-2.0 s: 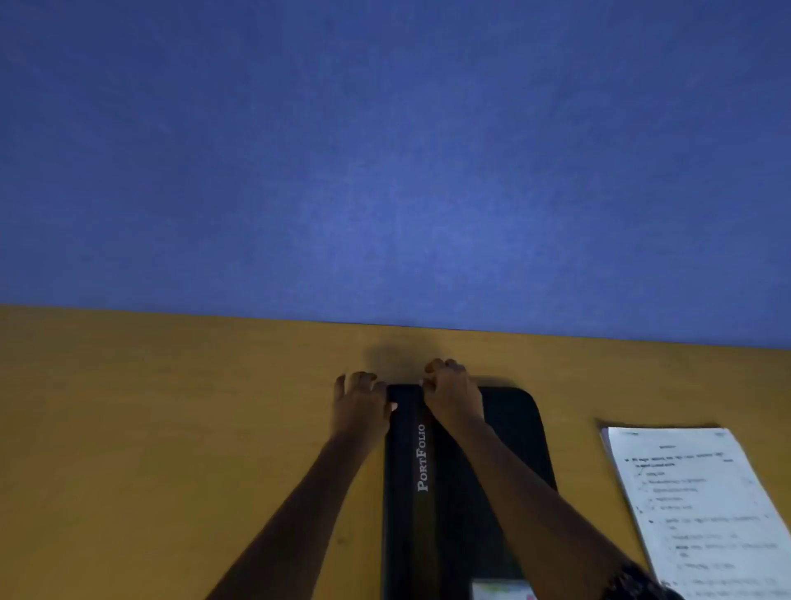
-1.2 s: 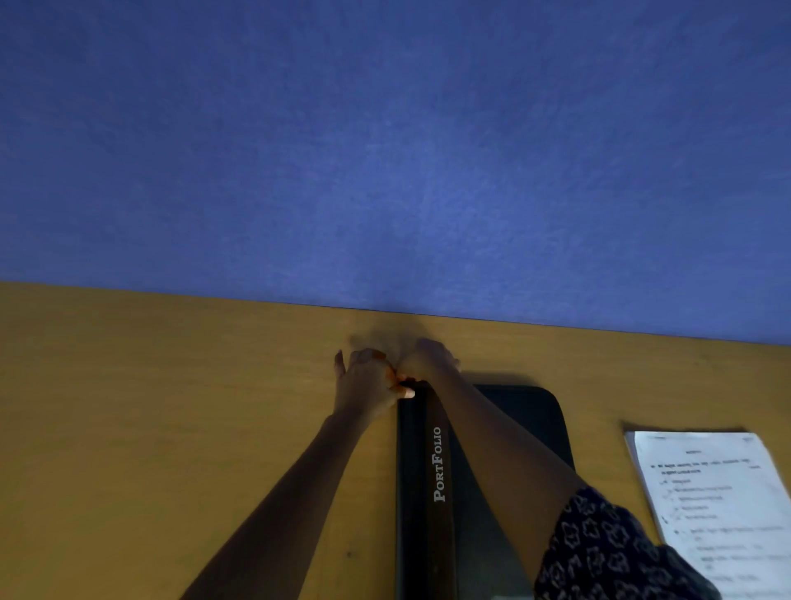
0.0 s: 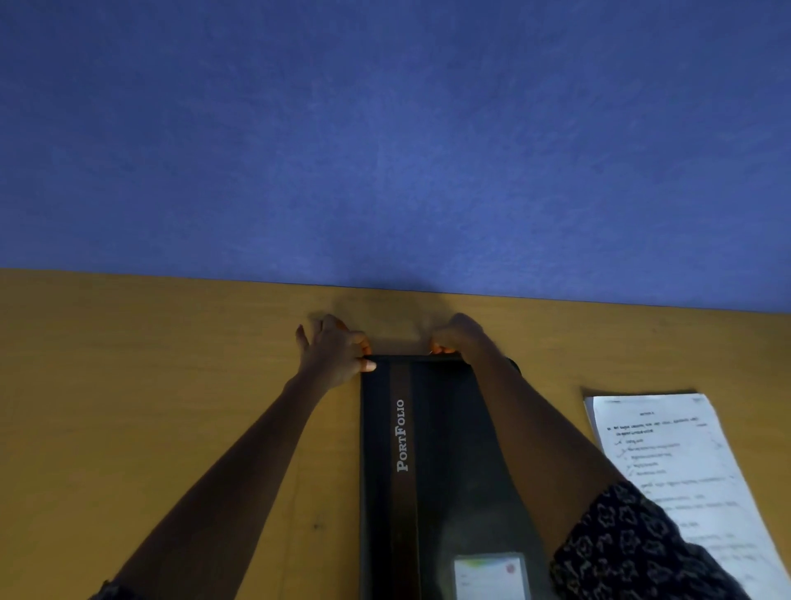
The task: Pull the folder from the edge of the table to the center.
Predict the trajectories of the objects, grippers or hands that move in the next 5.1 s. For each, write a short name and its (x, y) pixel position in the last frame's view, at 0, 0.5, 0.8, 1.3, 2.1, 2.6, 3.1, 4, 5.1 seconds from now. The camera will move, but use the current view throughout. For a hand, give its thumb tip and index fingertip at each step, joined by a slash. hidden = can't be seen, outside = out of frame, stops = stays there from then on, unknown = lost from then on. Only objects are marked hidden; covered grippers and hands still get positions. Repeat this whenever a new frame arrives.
black zippered portfolio folder: (447, 480) (456, 483) (454, 484) (451, 494) (457, 494) (458, 499) (462, 507) (462, 516) (450, 498)
left hand: (373, 366)/(364, 349) (371, 366)/(360, 347) (411, 364)/(406, 337) (506, 480)/(496, 388) (510, 510)/(489, 437) outside/(487, 532) outside outside outside
right hand: (432, 341)/(443, 345) (531, 381)/(536, 386) (535, 383)/(530, 372) (537, 396)/(531, 386) (555, 524)/(554, 508) outside/(569, 587) outside outside outside

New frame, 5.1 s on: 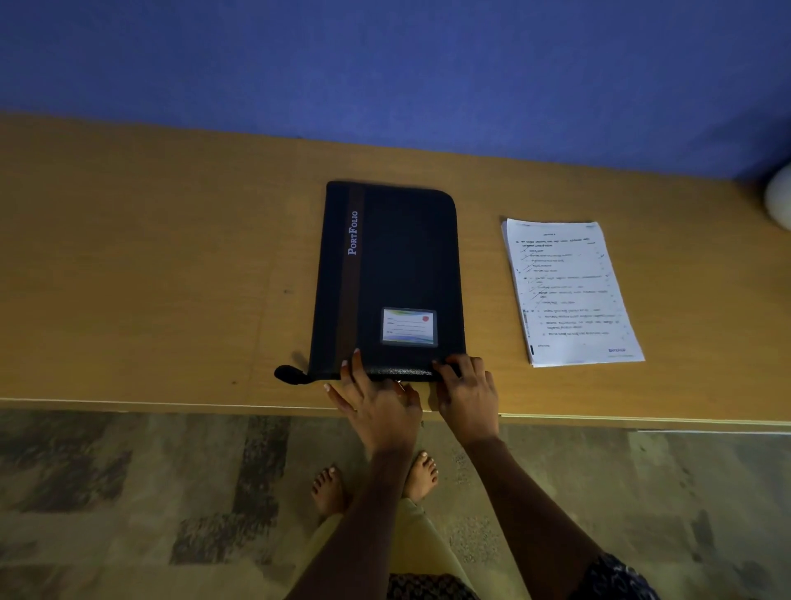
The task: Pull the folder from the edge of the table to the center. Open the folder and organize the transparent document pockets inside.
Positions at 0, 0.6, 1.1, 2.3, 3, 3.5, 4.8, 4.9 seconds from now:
black zippered portfolio folder: (388, 277) (390, 277) (390, 278) (393, 278) (369, 269) (339, 278) (311, 279) (309, 279)
left hand: (408, 393)/(397, 389) (365, 395)/(353, 376) (301, 399)/(287, 395) (331, 377)/(316, 337) (353, 371)/(331, 332) (284, 356)/(272, 346) (235, 364)/(224, 379) (238, 361)/(232, 374)
right hand: (440, 394)/(441, 369) (441, 391)/(445, 376) (446, 395)/(448, 380) (463, 345)/(466, 346) (411, 295)/(402, 300) (349, 324)/(348, 317) (415, 374)/(416, 362) (418, 371)/(419, 363)

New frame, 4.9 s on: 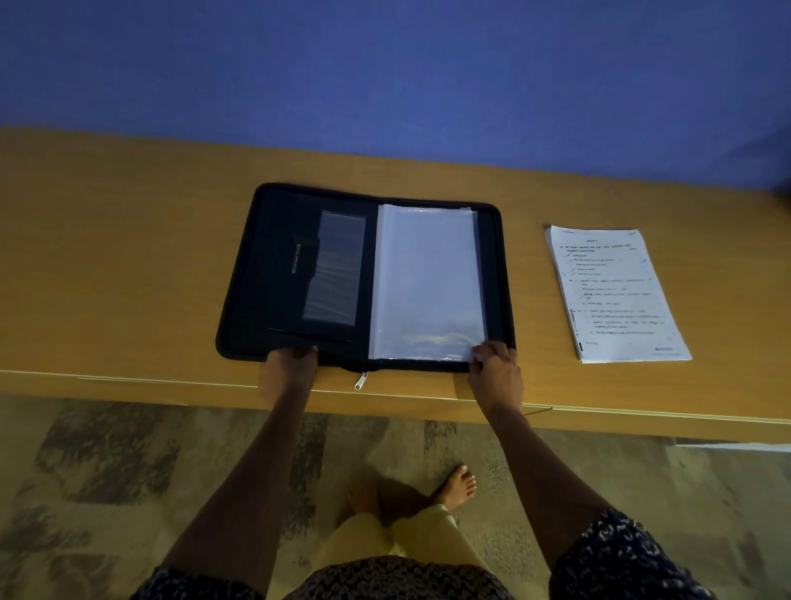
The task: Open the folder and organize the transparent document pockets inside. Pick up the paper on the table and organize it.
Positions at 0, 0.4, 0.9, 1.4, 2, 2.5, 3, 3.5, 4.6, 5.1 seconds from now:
stack of printed paper sheets: (614, 291) (614, 291) (614, 291) (618, 290) (612, 296) (622, 284) (655, 224) (657, 238) (623, 238) (611, 250)
left hand: (314, 348)/(308, 361) (395, 330)/(392, 346) (531, 312)/(518, 309) (583, 293)/(566, 296) (585, 284)/(570, 281) (583, 276)/(577, 269) (597, 236)/(603, 219) (610, 237)/(611, 214) (577, 238)/(577, 237) (563, 264)/(556, 272)
right hand: (475, 362)/(475, 355) (505, 359)/(503, 354) (608, 337)/(621, 328) (650, 310)/(682, 309) (640, 308)/(667, 303) (661, 299)/(667, 292) (683, 262)/(690, 247) (681, 270)/(688, 256) (684, 267)/(679, 258) (733, 258)/(681, 262)

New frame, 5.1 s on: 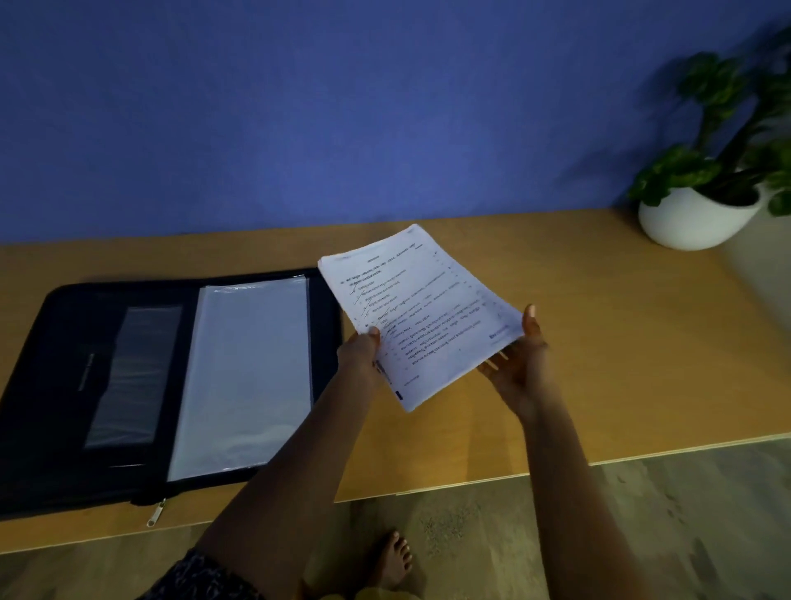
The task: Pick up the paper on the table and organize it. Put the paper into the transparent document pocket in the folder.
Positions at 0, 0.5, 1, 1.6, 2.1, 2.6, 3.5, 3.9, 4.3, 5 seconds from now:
black zippered portfolio folder: (178, 384) (178, 384) (178, 384) (178, 384) (178, 384) (178, 384) (177, 377) (176, 374) (170, 362) (164, 361)
stack of printed paper sheets: (417, 312) (436, 315) (464, 333) (458, 316) (455, 311) (445, 311) (444, 319) (440, 323) (407, 337) (382, 362)
left hand: (380, 330)/(381, 337) (391, 337)/(389, 338) (377, 310)/(381, 309) (374, 317)/(380, 302) (370, 306)/(373, 302) (346, 319)/(339, 317) (341, 394)/(332, 357) (300, 453)/(311, 411) (230, 514)/(259, 469) (169, 507)/(177, 485)
right hand: (513, 311)/(481, 316) (476, 333)/(468, 329) (521, 342)/(511, 331) (518, 339)/(513, 318) (509, 340)/(501, 333) (497, 334)/(490, 332) (475, 361)/(478, 356) (458, 366)/(466, 363) (420, 384)/(430, 382) (392, 415)/(405, 413)

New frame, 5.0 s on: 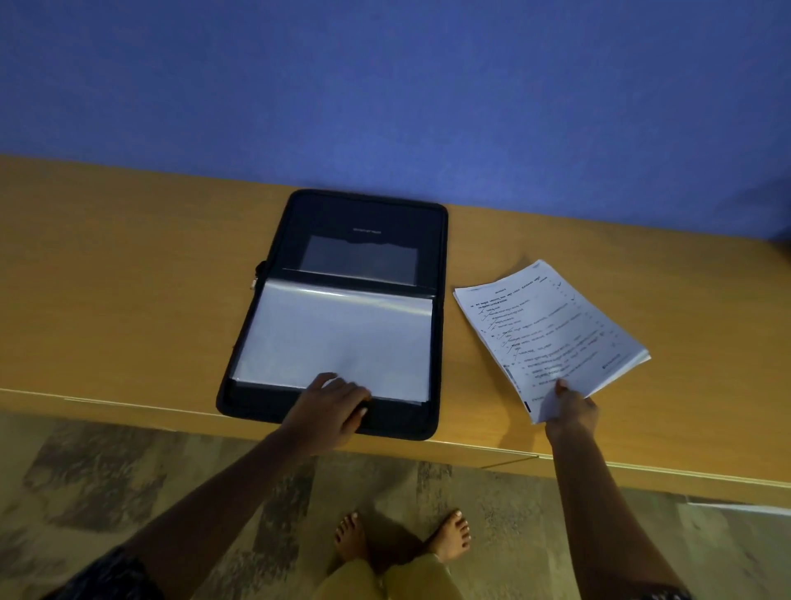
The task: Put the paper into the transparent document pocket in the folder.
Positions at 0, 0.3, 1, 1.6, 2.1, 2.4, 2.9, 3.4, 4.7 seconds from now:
stack of printed paper sheets: (548, 336) (552, 337) (562, 343) (566, 348) (577, 338) (571, 334) (505, 354) (494, 363) (480, 356)
left hand: (368, 412)/(371, 397) (434, 388)/(403, 365) (412, 355)/(404, 365) (412, 360)/(410, 353) (402, 362)/(400, 347) (415, 376)/(394, 344) (418, 374)/(397, 338) (434, 391)/(416, 355) (431, 291)/(428, 295)
right hand: (555, 384)/(560, 387) (562, 385)/(568, 387) (580, 391)/(582, 391) (589, 396)/(591, 392) (603, 384)/(604, 381) (596, 379)/(596, 374) (546, 384)/(543, 384) (529, 396)/(527, 395) (529, 381)/(521, 376)

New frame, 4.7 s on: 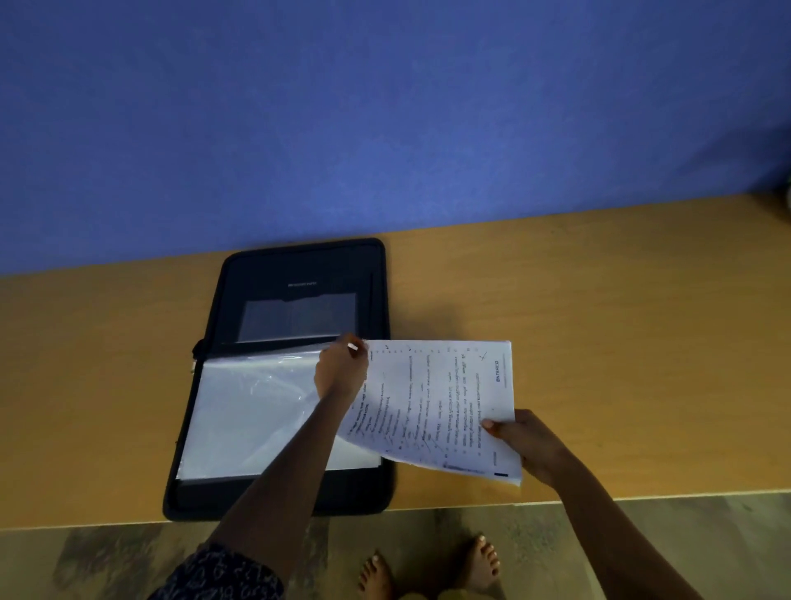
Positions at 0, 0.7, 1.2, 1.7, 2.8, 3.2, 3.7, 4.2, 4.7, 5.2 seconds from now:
black zippered portfolio folder: (292, 362) (292, 362) (292, 362) (292, 362) (292, 362) (292, 362) (292, 362) (292, 362) (292, 368) (308, 362)
stack of printed paper sheets: (428, 405) (426, 412) (406, 411) (349, 409) (276, 417) (264, 421) (261, 422) (263, 424) (266, 422) (310, 411)
left hand: (363, 344)/(362, 347) (354, 446)/(347, 451) (375, 455)/(366, 447) (367, 458)/(363, 452) (356, 465)/(360, 468) (362, 471)/(361, 461) (358, 484)/(359, 477) (231, 461)/(230, 455) (165, 471)/(161, 473) (218, 480)/(220, 496)
right hand: (483, 424)/(476, 419) (491, 429)/(483, 415) (475, 426)/(469, 415) (412, 416)/(405, 411) (364, 433)/(357, 425) (354, 439)/(348, 444) (361, 455)/(350, 457) (364, 467)/(369, 463) (380, 501)/(387, 507) (437, 438)/(447, 438)

